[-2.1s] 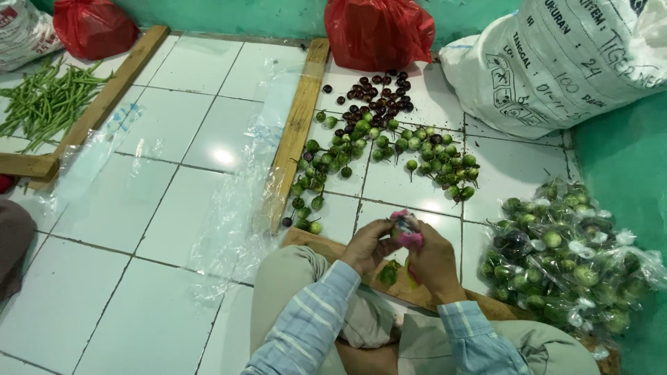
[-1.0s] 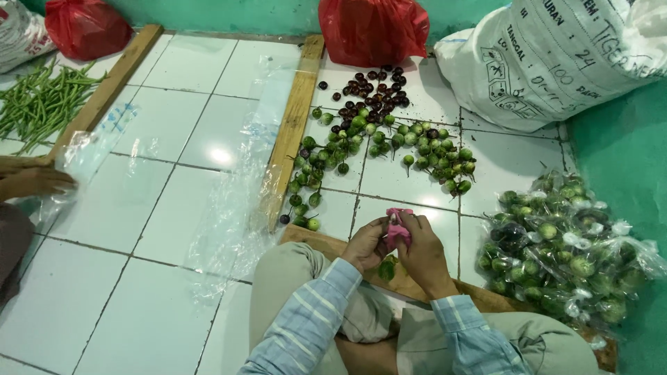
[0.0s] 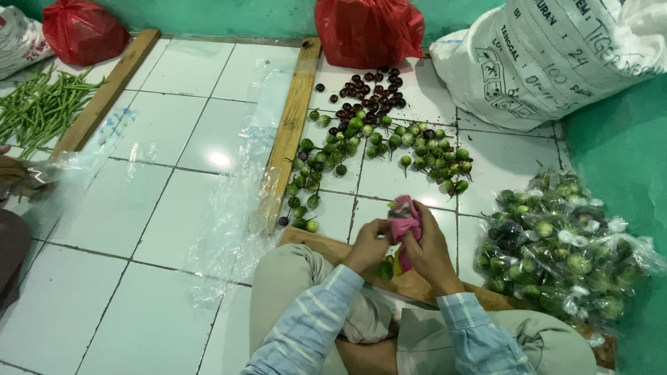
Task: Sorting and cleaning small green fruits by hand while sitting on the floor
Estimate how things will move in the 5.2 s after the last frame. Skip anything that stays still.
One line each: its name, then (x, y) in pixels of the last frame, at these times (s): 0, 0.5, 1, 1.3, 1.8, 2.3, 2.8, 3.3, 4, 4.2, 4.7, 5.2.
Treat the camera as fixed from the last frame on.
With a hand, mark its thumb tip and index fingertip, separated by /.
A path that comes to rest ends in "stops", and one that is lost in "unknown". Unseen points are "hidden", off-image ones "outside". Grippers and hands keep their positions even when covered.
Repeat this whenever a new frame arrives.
pink cloth: (404, 223) (428, 216) (424, 217) (423, 217) (419, 220) (419, 223) (403, 211) (435, 203) (416, 211) (403, 214) (401, 229) (407, 226)
small pale green eggplant: (378, 234) (374, 239) (372, 251) (370, 258) (367, 264) stops
small dark green eggplant: hidden hidden hidden hidden hidden hidden hidden (395, 236) (394, 220) stops
left hand: (399, 232)/(398, 228) (379, 244)/(377, 237) (364, 259)/(363, 259) (368, 259)/(362, 260) (327, 218)/(320, 217) (315, 203)/(310, 205) (402, 237)/(397, 231) (400, 244)/(398, 233) (391, 216)/(395, 213) (386, 216)/(385, 214) (386, 217)/(381, 225) (388, 213)/(392, 210)
right hand: (402, 229)/(409, 201) (427, 220)/(428, 208) (424, 225)/(427, 208) (424, 225)/(427, 210) (423, 229)/(424, 214) (409, 231)/(409, 212) (394, 210)/(413, 194) (433, 222)/(431, 206) (417, 219)/(417, 207) (391, 222)/(406, 193) (392, 229)/(397, 218) (407, 223)/(407, 213)

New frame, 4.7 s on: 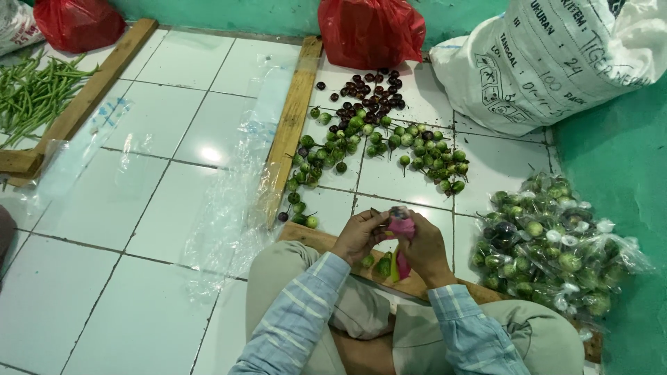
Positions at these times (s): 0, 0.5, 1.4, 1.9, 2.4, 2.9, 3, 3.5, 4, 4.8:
pink cloth: (401, 227) (410, 221) (414, 219) (388, 226) (425, 217) (404, 265) (404, 266) (406, 272) stops
small dark green eggplant: (395, 217) (393, 217) hidden hidden (378, 226) hidden hidden hidden hidden hidden
left hand: (390, 213)/(385, 221) (392, 210)/(395, 207) (403, 234)/(407, 233) (381, 220)/(383, 220) (372, 211)/(374, 212) (360, 251)/(354, 249) (363, 251)/(354, 250) (346, 243)/(339, 243) (243, 234)/(238, 227) (241, 227)/(241, 219)
right hand: (396, 225)/(401, 215) (412, 219)/(411, 209) (418, 224)/(414, 209) (386, 241)/(392, 215) (426, 229)/(432, 218) (397, 281)/(418, 267) (400, 282)/(419, 265) (366, 252)/(377, 237) (259, 231)/(266, 228) (251, 198)/(255, 198)

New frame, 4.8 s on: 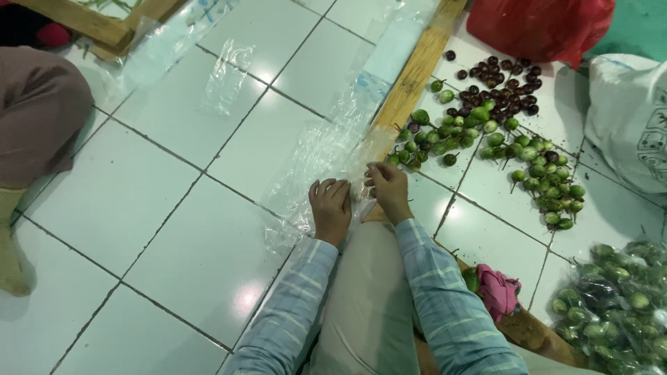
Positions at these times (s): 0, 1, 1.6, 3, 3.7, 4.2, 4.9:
small clear plastic bag: (365, 172) (529, 250) (523, 236) (517, 248) (524, 263) (518, 262) (504, 249)
small green eggplant: (470, 280) (470, 280) (470, 280) (534, 263) (518, 261) (512, 259) (499, 248)
small pale green eggplant: (458, 270) (458, 270) (458, 270) (458, 270) (458, 270) (458, 270) (507, 288)
left hand: (347, 192)/(350, 184) (526, 238)/(531, 228) (506, 226)/(519, 221) (525, 246)/(532, 242) (535, 262)/(545, 258) (528, 241)/(533, 235) (511, 236)/(515, 231)
right hand: (370, 166)/(368, 165) (550, 265)/(556, 245) (517, 266)/(518, 256) (542, 274)/(549, 255) (515, 266)/(526, 261) (538, 266)/(538, 263) (510, 298)/(505, 277)

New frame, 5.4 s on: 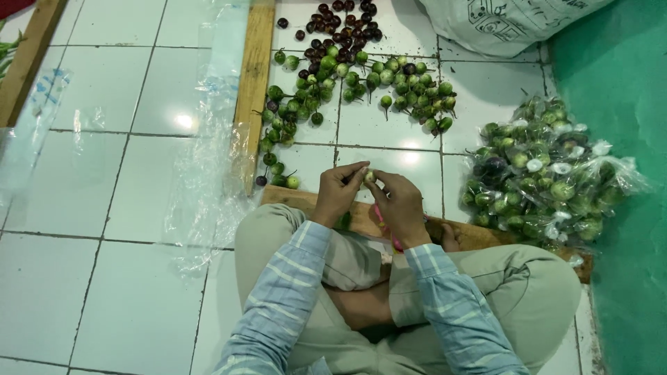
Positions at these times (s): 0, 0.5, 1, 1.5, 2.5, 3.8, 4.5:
small clear plastic bag: (364, 185) (357, 182) (352, 180) (359, 183) (358, 180) (368, 177) (381, 193)
small dark green eggplant: (344, 220) (344, 219) (343, 218) (361, 187) hidden hidden hidden
left hand: (366, 169)/(370, 163) (351, 161)/(357, 156) (348, 163)/(352, 157) (361, 170)/(364, 165) (358, 162)/(360, 158) (377, 179)/(366, 146) (380, 194)/(373, 199)
right hand: (368, 181)/(372, 173) (344, 212)/(348, 214) (339, 229)/(337, 209) (356, 194)/(360, 173) (368, 184)/(369, 166) (374, 158)/(367, 159) (393, 183)/(386, 187)

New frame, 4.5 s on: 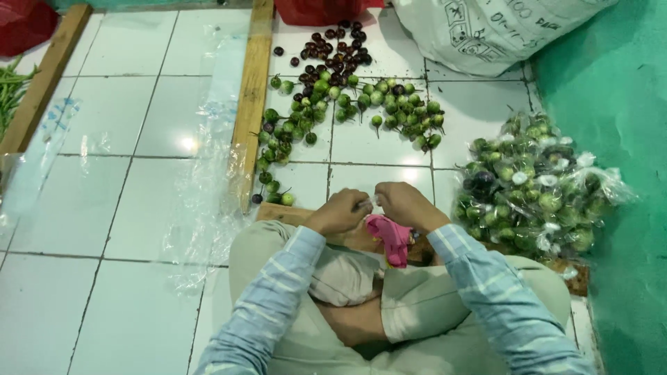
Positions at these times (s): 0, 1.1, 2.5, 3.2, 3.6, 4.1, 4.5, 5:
small clear plastic bag: (370, 206) (363, 199) (368, 178) (366, 184) (366, 190) (393, 182) (504, 165) (545, 187)
left hand: (369, 207)/(363, 213) (363, 199)/(368, 192) (366, 184)/(364, 180) (368, 180)/(367, 180) (365, 179)/(368, 182) (388, 192)/(386, 169) (496, 187)/(495, 155) (534, 199)/(537, 180)
right hand: (382, 197)/(376, 201) (367, 187)/(366, 183) (373, 183)/(370, 178) (373, 182)/(372, 182) (375, 183)/(372, 177) (389, 190)/(401, 160) (511, 175)/(528, 153) (551, 191)/(568, 180)

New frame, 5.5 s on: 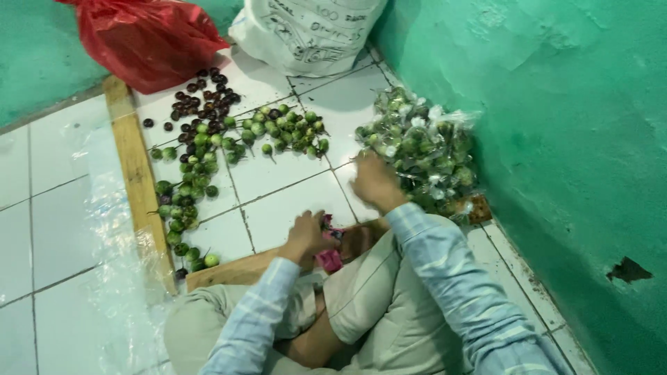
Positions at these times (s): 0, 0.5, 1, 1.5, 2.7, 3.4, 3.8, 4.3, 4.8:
pink cloth: (328, 245) (299, 217) (294, 183) (279, 172) (258, 206) (265, 213) (266, 200) (273, 195) (266, 212)
small round green eggplant: hidden hidden hidden hidden hidden hidden (270, 202) (267, 209) (273, 219)
left hand: (338, 246)/(322, 214) (291, 198)/(305, 207) (268, 166)/(266, 160) (256, 133)/(253, 116) (266, 210)/(267, 209) (273, 212)/(274, 208) (262, 208)/(266, 211) (253, 209)/(258, 213) (263, 210)/(267, 213)
right hand: (352, 181)/(359, 165) (277, 210)/(288, 195) (290, 171)/(302, 165) (275, 164)/(277, 159) (260, 211)/(272, 217) (255, 218)/(263, 207) (254, 191)/(259, 196) (273, 196)/(278, 211) (256, 208)/(270, 213)

